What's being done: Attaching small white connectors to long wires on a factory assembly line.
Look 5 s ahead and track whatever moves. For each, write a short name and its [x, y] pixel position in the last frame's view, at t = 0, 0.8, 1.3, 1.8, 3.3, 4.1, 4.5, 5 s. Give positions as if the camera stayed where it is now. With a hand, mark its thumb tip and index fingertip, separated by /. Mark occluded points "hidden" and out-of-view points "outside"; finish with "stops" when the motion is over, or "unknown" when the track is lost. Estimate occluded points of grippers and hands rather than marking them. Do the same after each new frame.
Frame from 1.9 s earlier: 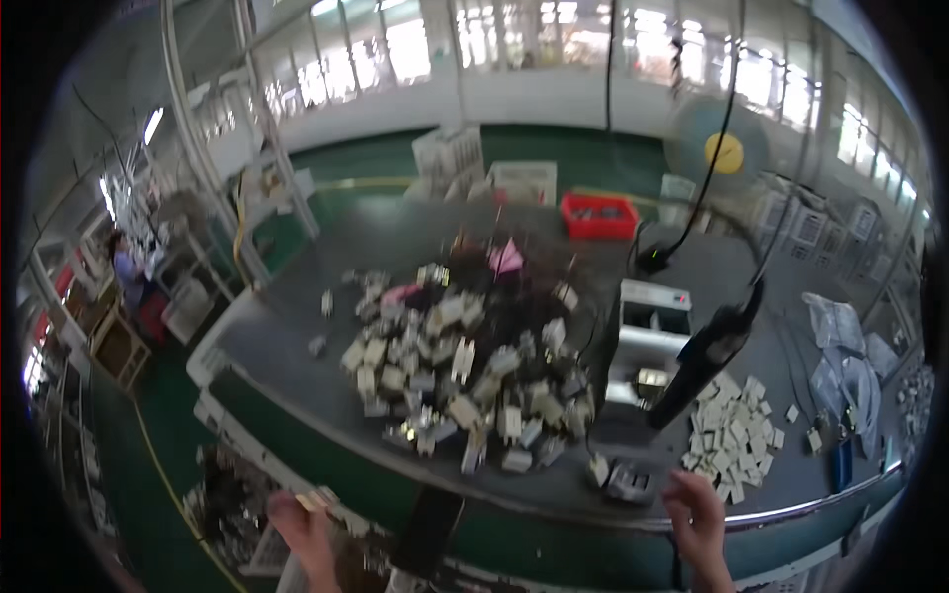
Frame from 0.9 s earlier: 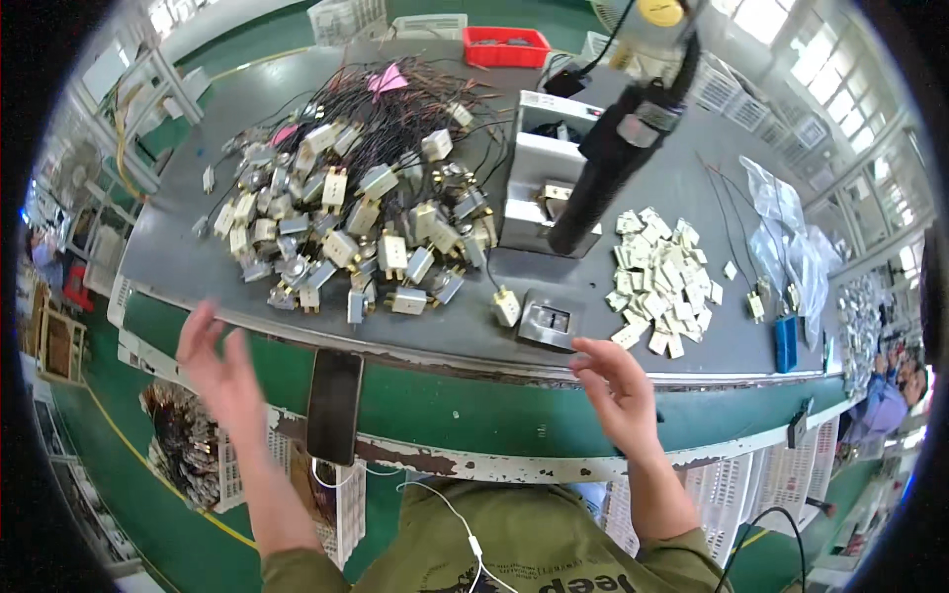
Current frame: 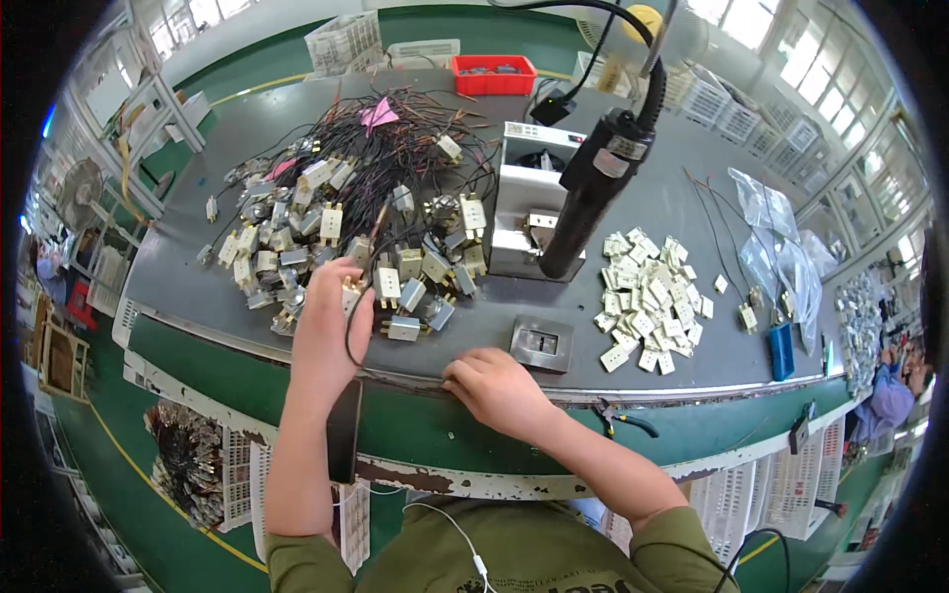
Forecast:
white and metal connector with black wire: [472, 380] [547, 432] [575, 396] [513, 398] [263, 498] hidden hidden hidden
white and metal connector with black wire: hidden hidden hidden hidden hidden [314, 251] [442, 403] [541, 471]
left hand: [361, 292]/[349, 273] [419, 379]/[451, 339] [274, 306]/[289, 279] [502, 420]/[496, 365] [248, 497]/[253, 495] [327, 259]/[317, 234] [441, 411]/[428, 392] [407, 317]/[425, 284]
right hand: [453, 387]/[451, 367] [518, 445]/[510, 413] [557, 418]/[558, 378] [522, 422]/[515, 382] [667, 330]/[694, 293] [564, 394]/[560, 363] [460, 421]/[444, 373] [518, 481]/[507, 417]

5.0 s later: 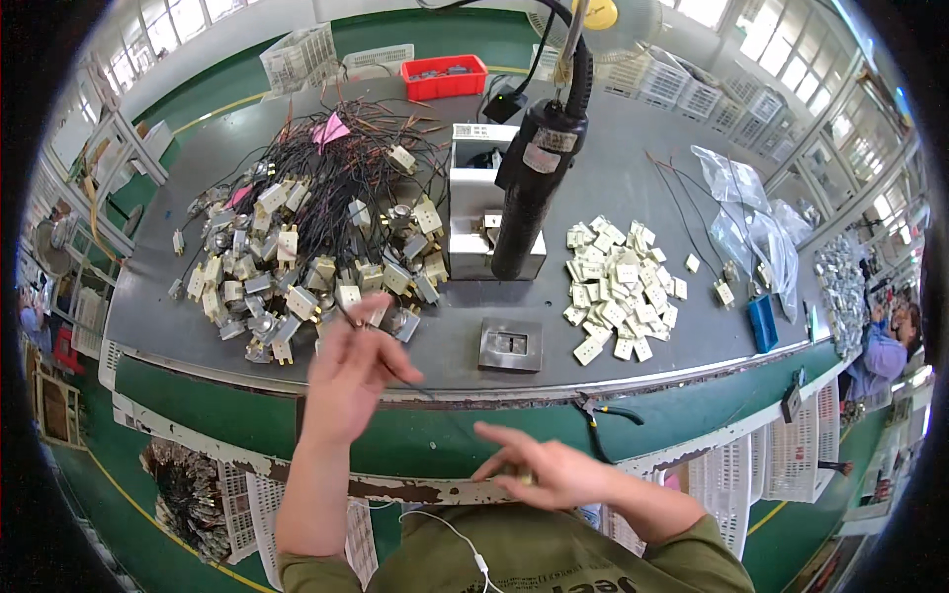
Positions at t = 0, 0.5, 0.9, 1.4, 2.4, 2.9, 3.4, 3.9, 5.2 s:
white and metal connector with black wire: [522, 474] [553, 403] [499, 407] [482, 406] [255, 512] hidden hidden hidden hidden
white and metal connector with black wire: hidden hidden hidden hidden hidden hidden hidden [370, 269] [481, 394]
left hand: [369, 335]/[384, 299] [262, 325]/[261, 290] [490, 431]/[475, 379] [479, 427]/[476, 387] [244, 513]/[252, 511] [239, 367]/[222, 349] [312, 316]/[305, 283] [319, 323]/[311, 290] [475, 417]/[455, 368]
right hand: [503, 485]/[483, 423] [541, 424]/[529, 386] [503, 427]/[497, 385] [502, 424]/[491, 390] [630, 322]/[647, 281] [576, 342]/[577, 302] [483, 343]/[464, 310] [359, 269]/[383, 221] [492, 414]/[468, 375]

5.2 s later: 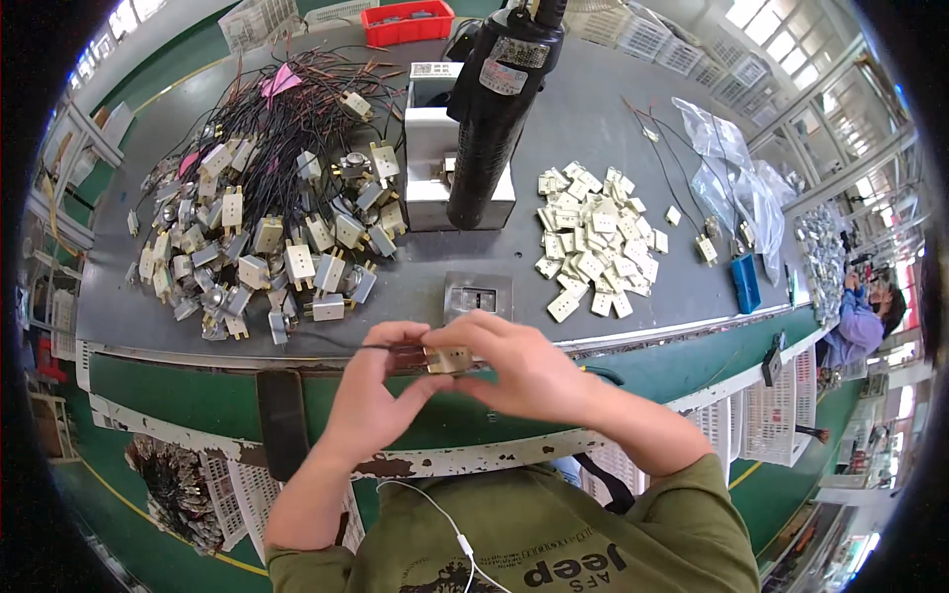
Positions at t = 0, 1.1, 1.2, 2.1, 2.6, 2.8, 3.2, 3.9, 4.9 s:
white and metal connector with black wire: [446, 359] [299, 348] [212, 365] hidden hidden hidden hidden hidden hidden
white and metal connector with black wire: [267, 234] [267, 234] [267, 234] [267, 234] [284, 260] [411, 347] [482, 383] [459, 377] [437, 381]
left hand: [442, 384]/[416, 331] [308, 370]/[264, 337] [205, 378]/[175, 367] [134, 391]/[123, 382] [288, 272]/[268, 266] [409, 386]/[392, 334] [260, 280]/[267, 244] [431, 387]/[400, 321] [429, 403]/[416, 367]
right hand: [460, 381]/[431, 339] [560, 269]/[571, 233] [599, 246]/[611, 209] [594, 269]/[597, 230] [455, 343]/[429, 305] [389, 354]/[362, 309] [474, 401]/[443, 356] [462, 398]/[445, 359] [465, 398]/[453, 361]

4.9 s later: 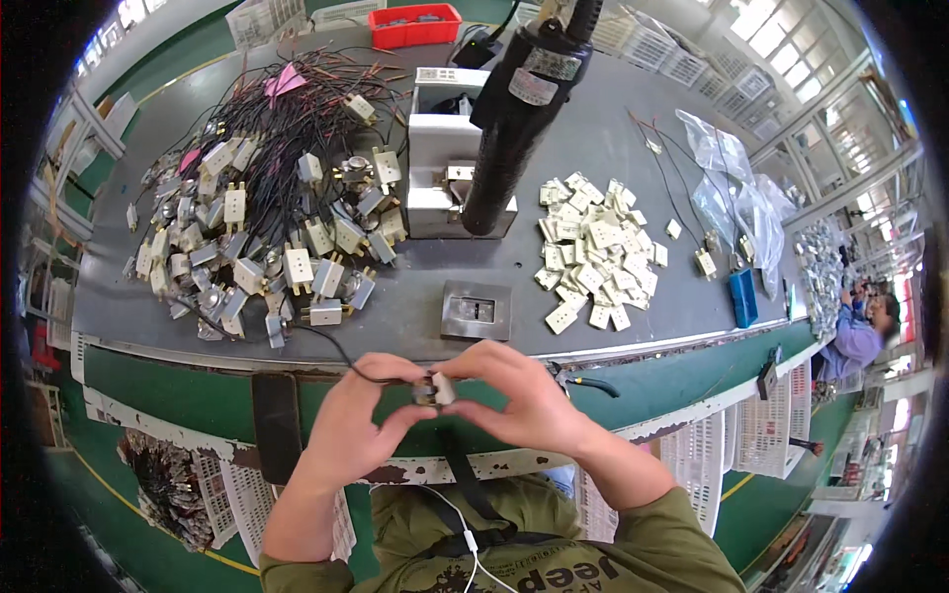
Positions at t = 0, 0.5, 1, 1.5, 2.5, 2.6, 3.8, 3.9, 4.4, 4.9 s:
white and metal connector with black wire: [433, 390] [175, 473] hidden hidden hidden hidden hidden hidden hidden hidden
white and metal connector with black wire: [274, 329] [274, 329] [274, 329] [274, 329] [531, 392] [529, 392] [441, 376] [440, 376] [160, 414] hidden
left hand: [425, 412]/[413, 376] [172, 477]/[165, 474] [181, 416]/[164, 405] [281, 341]/[255, 316] [278, 345]/[276, 323] [268, 343]/[270, 320] [441, 398]/[427, 352] [442, 398]/[426, 354] [165, 432]/[152, 424] [205, 483]/[208, 489]
right hand: [461, 408]/[450, 371] [617, 269]/[645, 233] [555, 321]/[571, 276] [432, 404]/[408, 383] [512, 408]/[500, 367] [514, 409]/[499, 367] [466, 391]/[452, 354] [462, 390]/[451, 353] [614, 276]/[641, 234] [580, 327]/[593, 283]

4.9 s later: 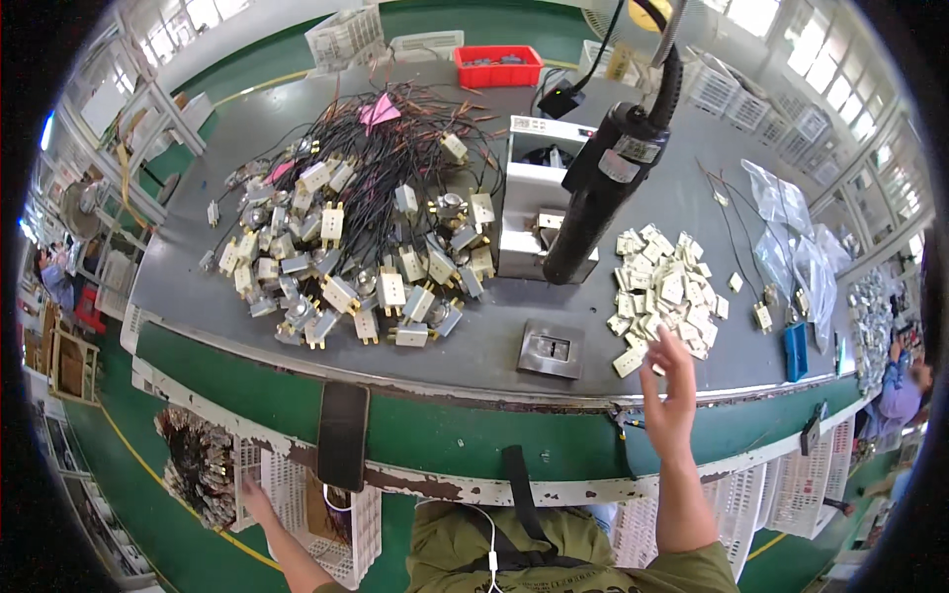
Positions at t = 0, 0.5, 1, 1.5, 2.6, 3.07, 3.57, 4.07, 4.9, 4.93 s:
white and metal connector with black wire: [391, 289] [393, 293] [463, 413] [575, 494] [514, 411] [512, 424] [411, 397] hidden hidden hidden
left hand: [246, 470]/[246, 476] [393, 312]/[384, 274] [458, 432]/[447, 396] [438, 412]/[453, 392] [505, 435]/[503, 385] [503, 438]/[504, 408] [396, 416]/[369, 379] [259, 506]/[264, 504] [389, 346]/[379, 304] [402, 350]/[394, 306]
right hand: [643, 371]/[659, 331] [523, 454]/[507, 434] [495, 425]/[473, 394] [553, 503]/[528, 452] [522, 434]/[517, 397] [522, 440]/[523, 409] [580, 412]/[593, 377] [578, 439]/[569, 424] [572, 489]/[553, 472] [577, 474]/[558, 453]

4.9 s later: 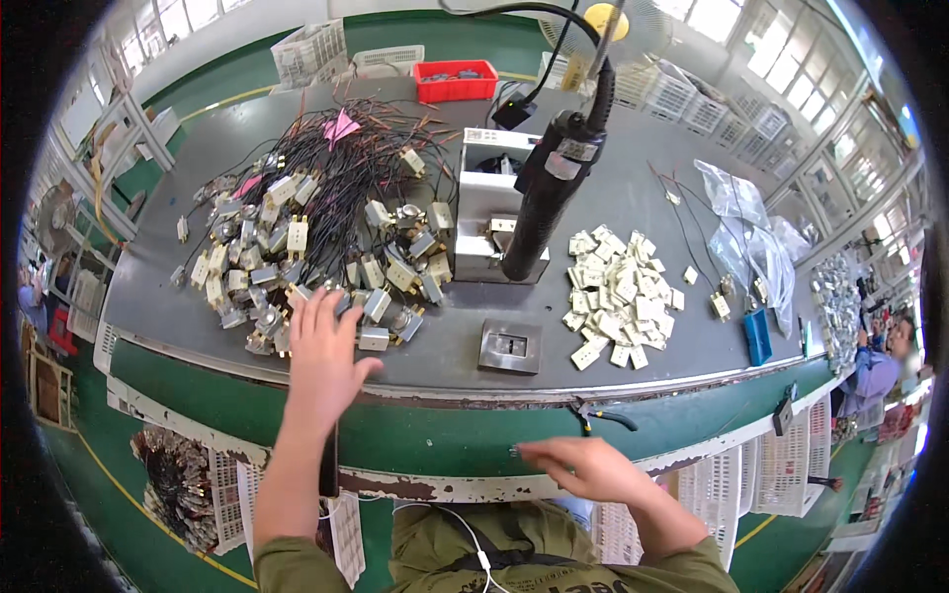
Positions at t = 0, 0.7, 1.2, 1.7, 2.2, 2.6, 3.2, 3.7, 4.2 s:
white and metal connector with black wire: [372, 338] [493, 504] [535, 409] [474, 413] [468, 409] [352, 394] hidden hidden hidden
white and metal connector with black wire: [303, 301] [303, 301] [303, 301] [303, 301] [303, 301] [303, 301] [303, 301] [303, 301] [321, 359]
left hand: [367, 356]/[358, 312] [381, 375]/[388, 359] [313, 342]/[318, 310] [470, 432]/[461, 375] [468, 423]/[466, 384] [361, 408]/[321, 364] [266, 520]/[280, 521] [293, 328]/[285, 291] [332, 371]/[322, 330]
right hand: [546, 465]/[525, 447] [483, 502]/[461, 469] [530, 431]/[526, 389] [488, 430]/[483, 392] [490, 423]/[483, 389] [582, 367]/[588, 336] [619, 338]/[630, 305] [553, 397]/[563, 411] [505, 415]/[498, 394]

